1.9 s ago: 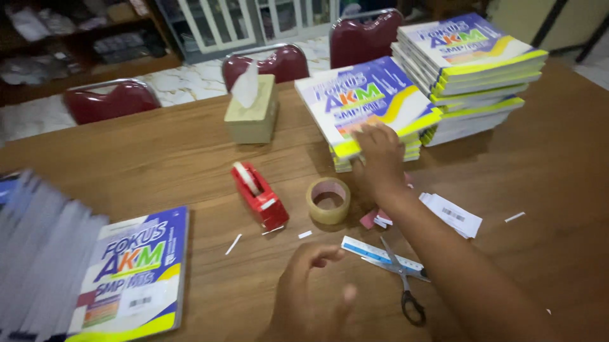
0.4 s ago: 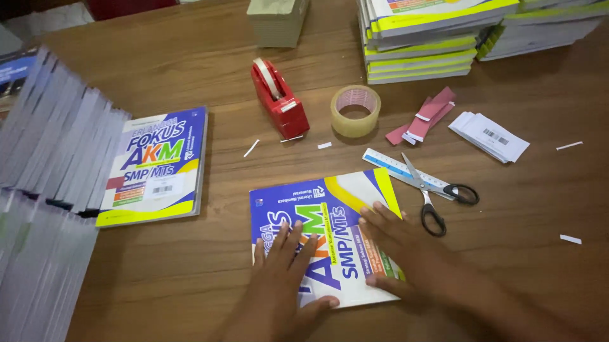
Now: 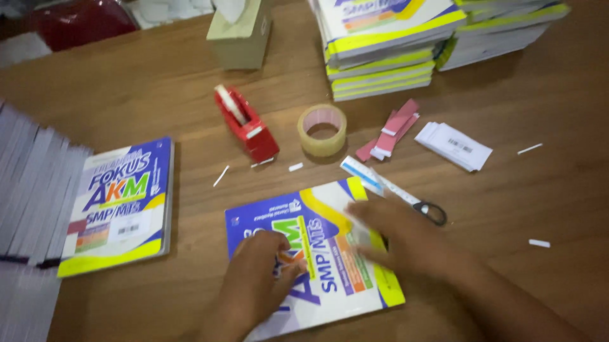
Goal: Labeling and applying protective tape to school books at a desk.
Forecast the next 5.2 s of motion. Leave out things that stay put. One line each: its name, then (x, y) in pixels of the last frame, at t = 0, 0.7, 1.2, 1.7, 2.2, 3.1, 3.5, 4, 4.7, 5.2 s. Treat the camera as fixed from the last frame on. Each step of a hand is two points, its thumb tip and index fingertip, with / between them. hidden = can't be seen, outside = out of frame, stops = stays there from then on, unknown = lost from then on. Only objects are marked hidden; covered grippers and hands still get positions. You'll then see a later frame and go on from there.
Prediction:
Fokus AKM workbook: (312, 258) (306, 238) stops
pink label strip: hidden (407, 102) (412, 101) (412, 105) (415, 104) (335, 206) (319, 205) (293, 182) (264, 166) (230, 158)
black-handled scissors: (419, 204) (419, 204) (419, 204) (419, 204) (419, 204) (399, 202) (433, 222) (363, 151) (342, 126) (295, 173)
bunch of pink label strips: (391, 131) (402, 114) (403, 117) (409, 117) (392, 134) stops
left hand: (301, 270)/(287, 255) (386, 124)/(386, 117) (397, 125)/(393, 119) (393, 121)/(392, 117) (399, 111)/(402, 104) (330, 193)/(334, 193) (319, 207)/(323, 198) (293, 188)/(286, 160) (290, 154)/(294, 151) (256, 146)/(264, 142)
right hand: (363, 246)/(354, 207) (394, 135)/(393, 126) (408, 137)/(415, 109) (402, 135)/(416, 102) (413, 118)/(415, 113) (408, 230)/(429, 224) (440, 226)/(431, 227) (334, 184)/(340, 175) (310, 151)/(318, 146) (278, 206)/(274, 181)

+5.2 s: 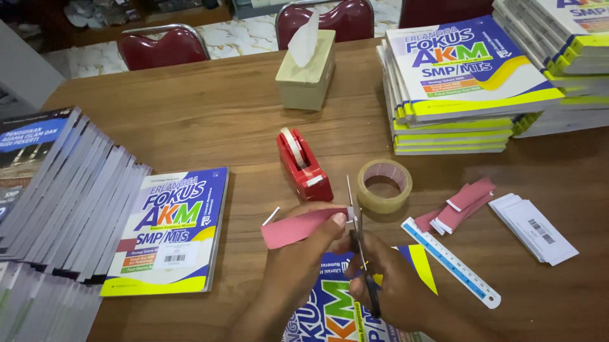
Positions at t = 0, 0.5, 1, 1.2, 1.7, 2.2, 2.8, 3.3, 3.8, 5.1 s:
pink label strip: (304, 227) (310, 223) (313, 227) (313, 228) (314, 228) (310, 225) (292, 203) (306, 181) (326, 197) (326, 192)
black-handled scissors: (360, 242) (361, 244) (362, 245) (361, 245) (360, 244) (359, 242) (355, 234) (349, 247) stops
left hand: (336, 221)/(340, 214) (342, 222)/(341, 215) (344, 225)/(341, 216) (345, 225)/(342, 216) (345, 224)/(341, 215) (343, 222)/(339, 212) (325, 210)/(324, 202) (326, 211)/(324, 199) (331, 223)/(329, 214) (335, 220)/(338, 222)
right hand: (344, 283)/(339, 250) (349, 280)/(339, 261) (353, 280)/(341, 261) (352, 280)/(341, 260) (349, 277)/(342, 262) (350, 275)/(353, 276) (350, 252)/(348, 267) (340, 270)/(343, 272) (342, 278)/(341, 275) (349, 270)/(342, 273)

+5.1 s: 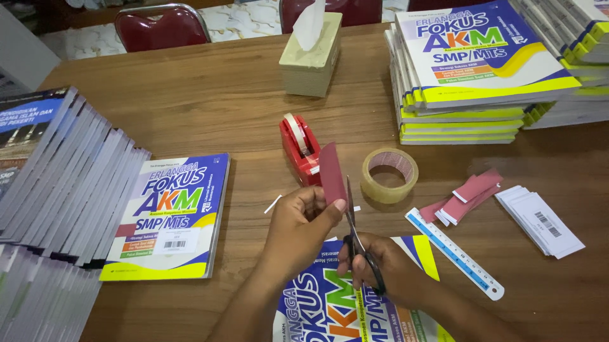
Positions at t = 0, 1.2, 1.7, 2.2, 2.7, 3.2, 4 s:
pink label strip: (332, 177) (331, 175) (331, 175) (326, 179) (325, 179) (348, 194) (343, 200)
left hand: (340, 205)/(343, 208) (337, 204)/(339, 209) (338, 204)/(339, 203) (328, 193)/(332, 195) (328, 193)/(333, 196) (348, 207)/(350, 211) (338, 197)/(340, 203)
right hand: (352, 257)/(344, 260) (346, 258)/(350, 267) (347, 258)/(350, 265) (345, 263)/(349, 268) (346, 262)/(352, 268) (353, 253)/(355, 263) (355, 256)/(354, 268)

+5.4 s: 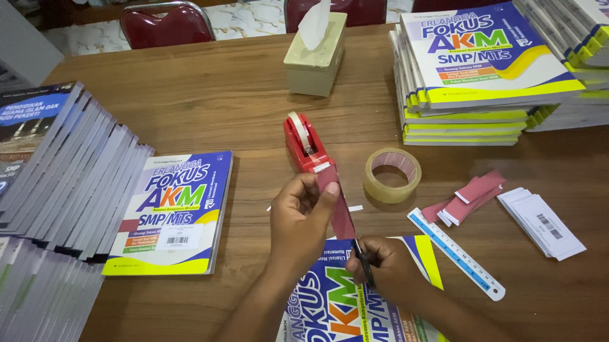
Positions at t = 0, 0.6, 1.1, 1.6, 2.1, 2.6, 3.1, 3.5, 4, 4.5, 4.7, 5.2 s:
pink label strip: (336, 201) (346, 219) (346, 218) (346, 216) (302, 214) outside outside outside outside outside outside outside
black-handled scissors: (356, 243) (362, 243) (361, 242) (365, 228) (353, 213) (331, 212) (315, 199) stops
blue and white ruler: (457, 254) (457, 254) (457, 254) (457, 254) (457, 254) (457, 254) (457, 254) (457, 254) (457, 248) (456, 261) (465, 266) outside
left hand: (333, 191)/(335, 188) (342, 199)/(346, 199) (342, 199)/(346, 197) (339, 196)/(343, 193) (287, 199)/(273, 196) outside outside outside outside/(388, 314) outside/(383, 335) outside/(376, 339) outside/(377, 341)
right hand: (346, 264)/(351, 267) (347, 265)/(352, 265) (345, 269)/(349, 264) (358, 255)/(353, 251) (373, 265)/(379, 219) (359, 232)/(355, 220) (371, 258)/(368, 236) outside/(406, 314) (455, 272)/(462, 258) (483, 282)/(483, 273) (494, 284)/(485, 278) (468, 340)/(449, 334)

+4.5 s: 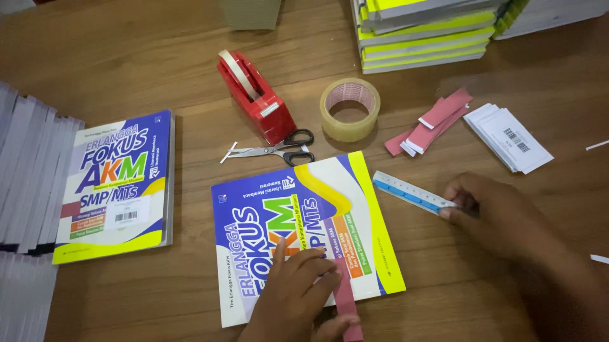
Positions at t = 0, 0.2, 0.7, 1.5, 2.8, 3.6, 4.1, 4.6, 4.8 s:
pink label strip: (345, 299) (342, 300) (343, 299) (342, 297) (340, 305) (341, 304) (341, 303) (345, 311) (343, 312)
blue and white ruler: (423, 198) (433, 201) (400, 284) (400, 280) (396, 285) (395, 285) (395, 284) (391, 234) (383, 234)
left hand: (356, 320)/(342, 281) (347, 310)/(336, 286) (345, 312)/(339, 287) (344, 304)/(340, 287) (350, 313)/(335, 287) (351, 314)/(335, 284) (351, 315)/(335, 283) (321, 321)/(335, 286) (316, 320)/(333, 291)
right hand: (450, 215)/(451, 206) (461, 215)/(453, 211) (433, 273)/(416, 269) (430, 298)/(417, 279) (427, 300)/(414, 279) (425, 301)/(416, 283) (424, 300)/(416, 281) (411, 261)/(406, 226) (411, 248)/(408, 210)

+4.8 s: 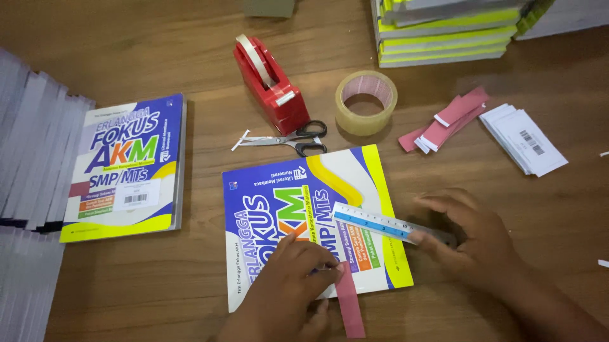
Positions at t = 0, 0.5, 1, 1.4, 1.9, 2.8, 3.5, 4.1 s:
pink label strip: (349, 300) (342, 286) (337, 267) (341, 273) (341, 273) (341, 276) (343, 277) (349, 297)
blue and white ruler: (392, 226) (376, 231) stops
piece of clear tape: hidden hidden (269, 79) (279, 82) (281, 85) (280, 89) (300, 100) (337, 210)
left hand: (322, 307)/(340, 279) (333, 285)/(340, 271) (336, 265)/(334, 233) (334, 280)/(338, 261) (331, 284)/(338, 276) (329, 288)/(340, 277) (330, 282)/(340, 275) (315, 304)/(335, 283)
right hand: (417, 242)/(416, 205) (310, 111)/(303, 99) (277, 85)/(278, 93) (281, 92)/(281, 81) (288, 97)/(291, 88) (291, 103)/(291, 91) (297, 115)/(305, 91) (349, 220)/(345, 215)

